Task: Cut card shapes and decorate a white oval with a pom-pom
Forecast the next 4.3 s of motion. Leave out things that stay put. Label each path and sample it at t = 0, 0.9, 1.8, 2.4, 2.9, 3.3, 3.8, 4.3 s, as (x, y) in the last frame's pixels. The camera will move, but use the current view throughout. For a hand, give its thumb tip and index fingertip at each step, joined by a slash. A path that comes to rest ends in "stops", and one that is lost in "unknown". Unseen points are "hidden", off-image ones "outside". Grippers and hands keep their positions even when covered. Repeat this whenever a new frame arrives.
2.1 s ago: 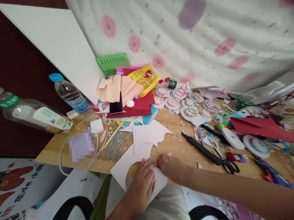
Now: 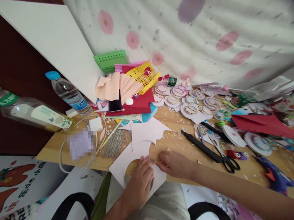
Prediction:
small peach paper piece: (168, 150) (167, 151) (167, 151) (168, 151) (166, 152) (164, 154) stops
right hand: (159, 162)/(164, 164) (161, 162)/(162, 165) (162, 163)/(162, 163) (164, 162)/(164, 165) (161, 162)/(167, 160) (162, 162)/(164, 165) (166, 161)/(170, 167) (166, 158)/(175, 162)

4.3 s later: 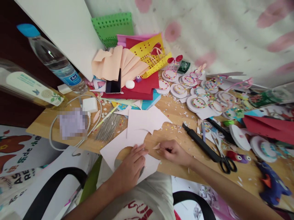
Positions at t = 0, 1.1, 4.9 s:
small peach paper piece: (157, 147) (161, 174) (174, 149)
left hand: (140, 162)/(149, 163) outside unknown
right hand: (159, 149)/(168, 155) outside unknown

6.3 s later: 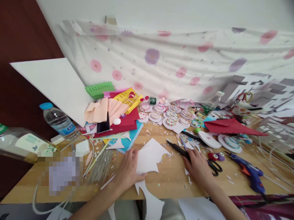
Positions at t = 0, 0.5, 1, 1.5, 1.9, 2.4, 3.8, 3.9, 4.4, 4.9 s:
black utility knife: (185, 153) (180, 160) (176, 164) (156, 196) (158, 192) (162, 187) (155, 194) (156, 194) (159, 182) (167, 170)
small white foam board offcut: (147, 161) (145, 179) (143, 182) (146, 183) (144, 186) (143, 195) (144, 193) (144, 193) (145, 197) (141, 197)
left hand: (145, 176)/(142, 153) (142, 158)/(139, 161) (138, 187)/(140, 191) (140, 192)/(140, 205) (137, 197)/(136, 210) (140, 194)/(141, 199) (140, 195)/(142, 198) (140, 197)/(141, 202) (141, 188)/(143, 186) (131, 194)/(131, 192)
right hand: (185, 155)/(186, 152) (178, 162)/(175, 161) (178, 169)/(171, 168) (168, 215)/(155, 188) (173, 206)/(159, 187) (172, 193)/(160, 176) (167, 207)/(153, 187) (168, 205)/(153, 184) (167, 191)/(156, 176) (172, 178)/(165, 162)

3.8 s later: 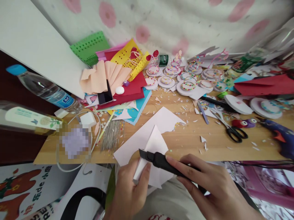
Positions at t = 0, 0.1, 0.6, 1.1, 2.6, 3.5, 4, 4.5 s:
black utility knife: (170, 166) (171, 166) (173, 152) (183, 140) (191, 106) (185, 162) (168, 170) (174, 161)
small white foam board offcut: (153, 155) (153, 155) (153, 158) (148, 158) (144, 142) (146, 141) (151, 140) (153, 143)
left hand: (150, 164)/(153, 165) (151, 166)/(152, 168) (152, 158)/(153, 155) (141, 163)/(141, 159) (136, 146)/(136, 158) (140, 147)/(137, 173) (141, 149)/(133, 176) (149, 153)/(139, 177)
right hand: (184, 176)/(166, 159) (183, 174)/(167, 156) (181, 159)/(168, 146) (189, 148)/(180, 131) (185, 114)/(185, 107) (188, 167)/(185, 151) (178, 177)/(168, 167) (182, 167)/(177, 157)

